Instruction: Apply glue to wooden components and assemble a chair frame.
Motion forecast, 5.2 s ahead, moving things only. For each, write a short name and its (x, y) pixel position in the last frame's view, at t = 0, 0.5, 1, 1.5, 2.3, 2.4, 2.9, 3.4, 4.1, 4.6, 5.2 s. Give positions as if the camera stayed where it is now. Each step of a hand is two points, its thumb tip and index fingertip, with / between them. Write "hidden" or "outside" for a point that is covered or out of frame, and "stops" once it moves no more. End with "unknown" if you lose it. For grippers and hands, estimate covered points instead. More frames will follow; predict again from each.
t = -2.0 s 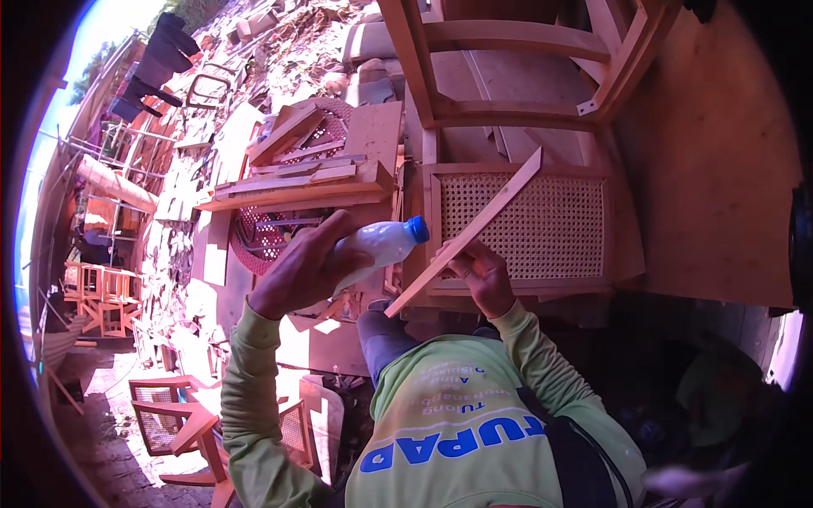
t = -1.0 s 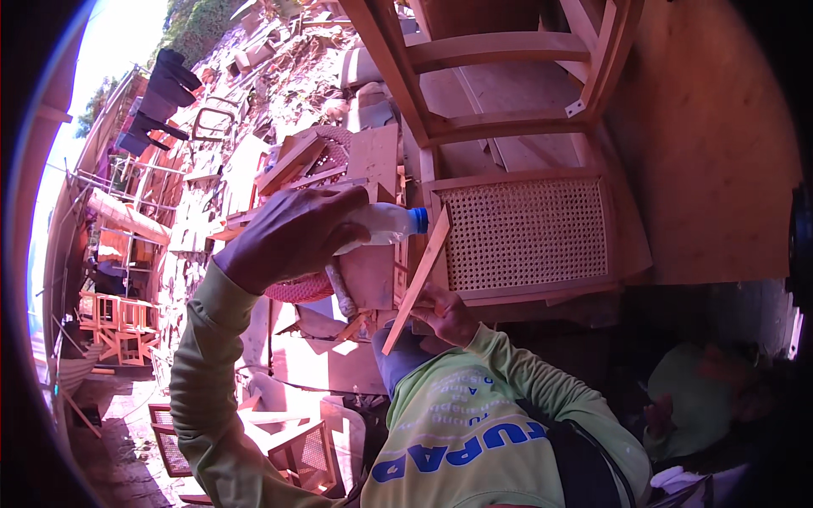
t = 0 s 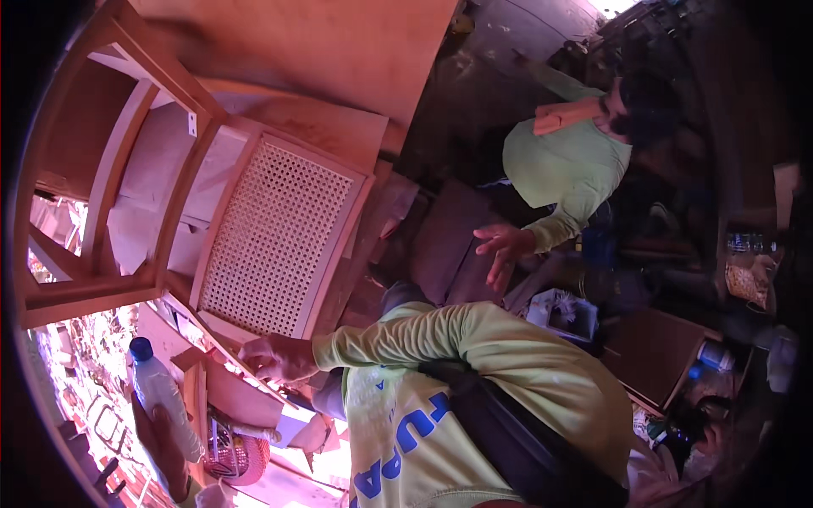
glue bottle with blue cap: (163, 396) (173, 388) (172, 381) (175, 386) (178, 394) (174, 394) (174, 382) (172, 365) (175, 368) (173, 388) (175, 385)
long mitered wooden strip: (224, 352) (231, 341) (224, 328) (221, 329) (226, 332) (225, 332) (226, 330) (231, 317) (231, 310) (228, 323) (234, 323)
left hand: (158, 404)/(148, 382) (155, 390)/(147, 371) (155, 377)/(142, 358) (168, 399)/(151, 384) (177, 396)/(170, 381) (175, 395)/(169, 380) (166, 385)/(166, 380) (161, 361)/(159, 349) (168, 368)/(162, 357) (162, 392)/(159, 389) (165, 392)/(161, 386)
right hand: (255, 381)/(241, 369) (251, 364)/(242, 357) (246, 353)/(232, 345) (239, 353)/(232, 349) (242, 357)/(233, 351) (241, 358)/(233, 352) (240, 354)/(231, 347) (244, 342)/(235, 336) (243, 339)/(231, 331) (241, 350)/(230, 345) (247, 350)/(235, 344)

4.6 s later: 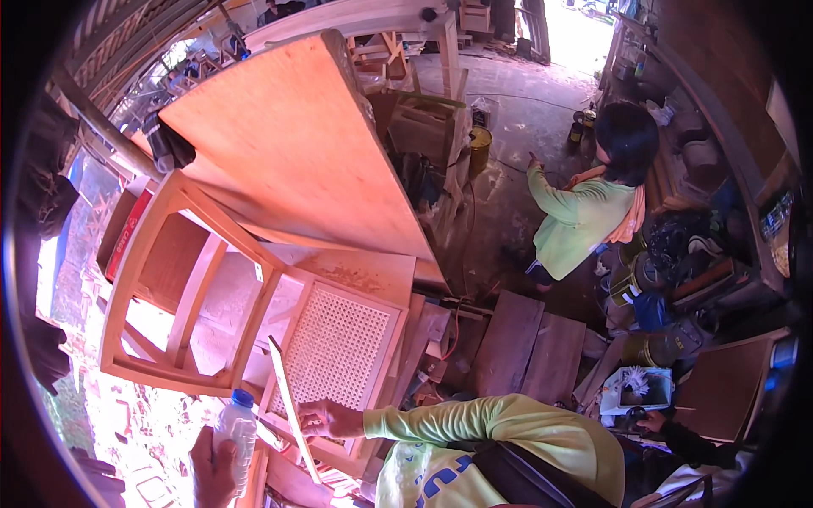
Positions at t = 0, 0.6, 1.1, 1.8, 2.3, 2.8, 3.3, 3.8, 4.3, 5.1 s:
glue bottle with blue cap: (235, 442) (237, 441) (238, 458) (231, 429) (235, 420) (234, 425) (234, 439) (240, 421) (237, 423) (222, 407)
long mitered wooden strip: (291, 411) (296, 412) (289, 427) (290, 426) (292, 413) (292, 415) (286, 429) (303, 421) (304, 425) (301, 428)
left hand: (225, 441)/(224, 440) (227, 442)/(226, 439) (232, 462)/(229, 457) (227, 436)/(220, 430) (231, 427)/(221, 424) (229, 432)/(225, 428) (229, 448)/(225, 441) (242, 434)/(226, 423) (234, 435)/(221, 428) (214, 423)/(203, 413)
right hand: (299, 432)/(290, 427) (304, 433)/(295, 428) (306, 445)/(292, 437) (304, 448)/(298, 442) (303, 436)/(297, 429) (303, 436)/(297, 430) (305, 453)/(294, 445) (316, 444)/(310, 439) (319, 446)/(312, 440) (317, 450)/(308, 441)

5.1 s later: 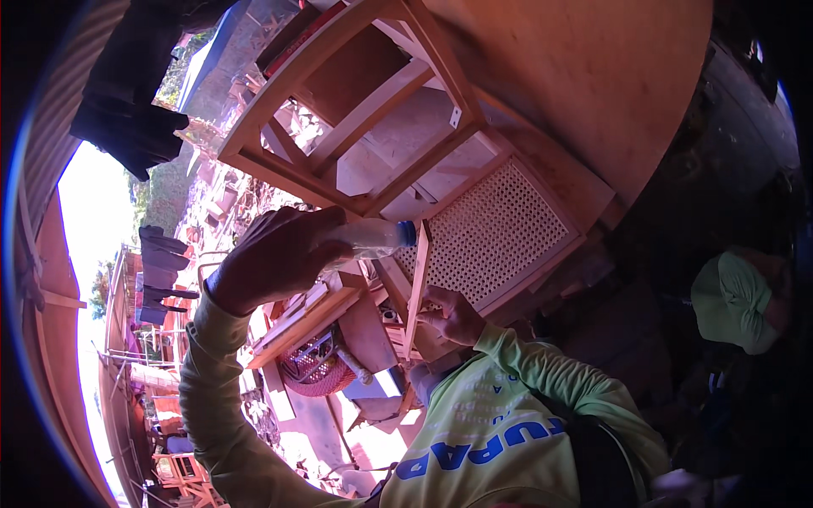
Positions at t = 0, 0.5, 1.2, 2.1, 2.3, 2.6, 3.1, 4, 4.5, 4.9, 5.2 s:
glue bottle with blue cap: (362, 239) (363, 238) (368, 238) (367, 236) (376, 235) stops
long mitered wooden strip: (417, 290) (418, 287) (418, 287) (422, 280) (424, 280) (422, 281) (436, 283) (428, 283) stops
left hand: (342, 252)/(334, 236) (348, 253)/(340, 234) (349, 254)/(342, 240) (352, 253)/(342, 236) (357, 254)/(349, 239) (357, 259)/(346, 246) (362, 264)/(353, 242) (367, 259)/(356, 237) (365, 257)/(354, 237) stops
right hand: (417, 319)/(415, 306) (419, 317)/(418, 306) (420, 315)/(418, 307) (425, 306)/(422, 293) (427, 305)/(423, 294) (424, 306)/(420, 295) (431, 313)/(428, 302) (426, 313)/(424, 299) stops

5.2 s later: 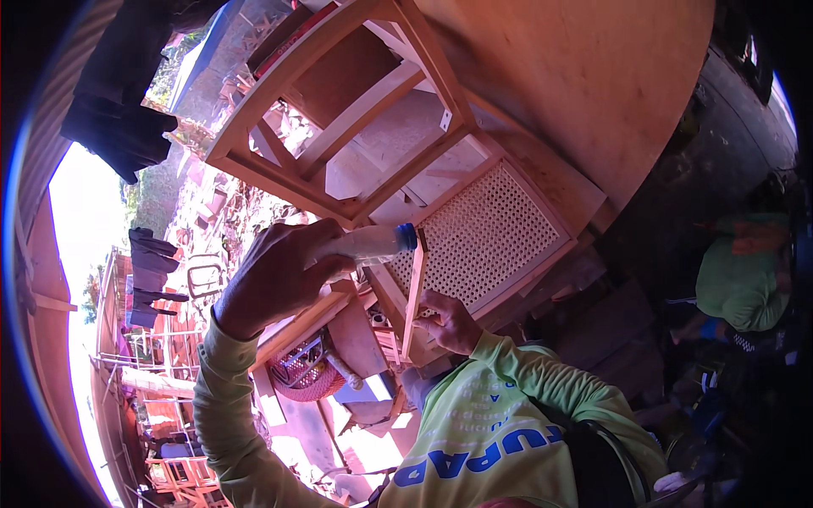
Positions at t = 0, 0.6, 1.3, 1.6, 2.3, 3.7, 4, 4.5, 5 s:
glue bottle with blue cap: (363, 245) (368, 249) (374, 257) (373, 261) (381, 265) (386, 284) (384, 289) (382, 293) (374, 306)
long mitered wooden strip: (414, 293) (415, 294) (418, 296) (419, 297) (424, 292) (438, 272) (442, 268) (445, 256) (447, 249)
left hand: (348, 264)/(337, 245) (355, 268)/(344, 250) (358, 272)/(350, 257) (357, 276)/(349, 260) (370, 280)/(363, 261) (373, 301)/(366, 283) (374, 302)/(371, 283) (372, 305)/(367, 284) (366, 319)/(357, 303)
right hand: (416, 323)/(409, 309) (417, 324)/(411, 312) (418, 325)/(412, 315) (418, 326)/(413, 316) (422, 323)/(414, 310) (431, 301)/(426, 289) (434, 295)/(430, 284) (437, 282)/(429, 269) (444, 271)/(435, 257)

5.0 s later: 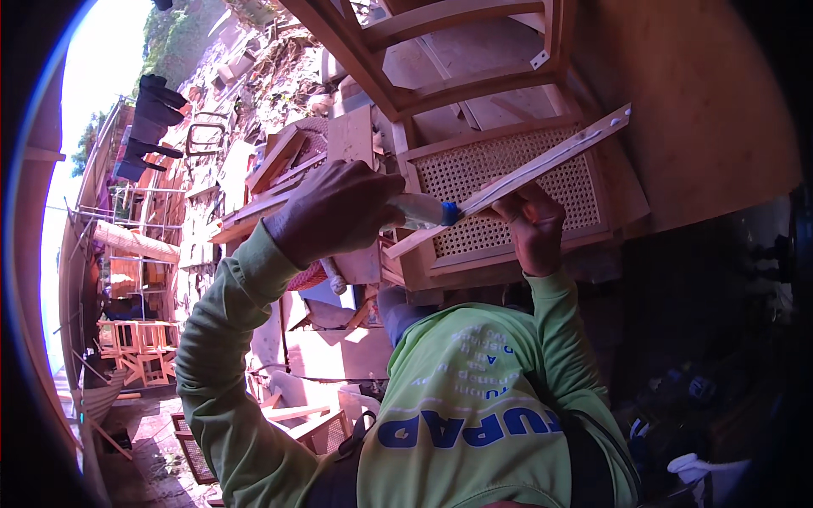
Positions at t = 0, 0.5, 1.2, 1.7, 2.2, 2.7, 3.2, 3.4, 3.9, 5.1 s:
glue bottle with blue cap: (412, 210) (401, 215) (383, 222) (374, 225) (370, 228) (370, 222) (364, 219) (365, 222) (365, 210) (336, 252)
long mitered wooden strip: (511, 182) (518, 175) (528, 165) (537, 164) (539, 164) (539, 166) (532, 167) (529, 165) (526, 176) (526, 167)
left hand: (396, 222)/(392, 200) (384, 229)/(382, 205) (371, 232)/(366, 211) (361, 237)/(359, 219) (359, 238)/(354, 223) (361, 233)/(358, 214) (354, 228)/(351, 209) (354, 234)/(352, 219) (354, 233)/(345, 215) (330, 253)/(325, 241)
right hand: (498, 203)/(495, 184) (513, 192)/(508, 170) (531, 177)/(528, 156) (547, 173)/(541, 150) (550, 173)/(548, 148) (558, 173)/(556, 150) (561, 166)/(558, 151) (558, 166)/(554, 150) (535, 184)/(533, 162) (536, 169)/(530, 152)

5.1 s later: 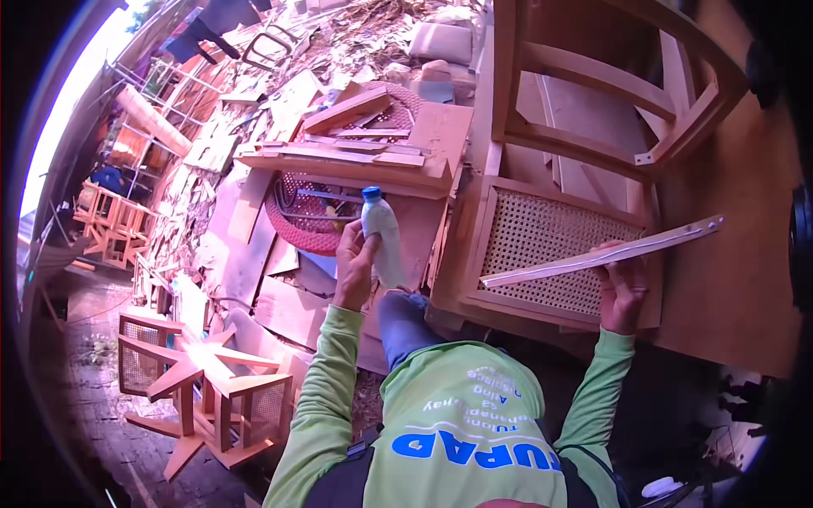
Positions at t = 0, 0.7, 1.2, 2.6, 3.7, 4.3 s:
glue bottle with blue cap: (381, 237) (401, 246) stops
long mitered wooden strip: (605, 257) (582, 187) (565, 192) (740, 237) (706, 210) (582, 223)
short wooden strip: hidden hidden hidden (619, 269) (599, 264) (492, 254)
left hand: (375, 235)/(373, 220) (393, 227)/(388, 210) (491, 239)/(477, 221) (628, 278)/(637, 279) (588, 277)/(592, 269) (490, 252)/(483, 237)
right hand: (612, 263)/(615, 246) (596, 231)/(596, 209) (592, 206)/(586, 188) (740, 243)/(757, 229) (709, 230)/(720, 208) (588, 234)/(587, 222)

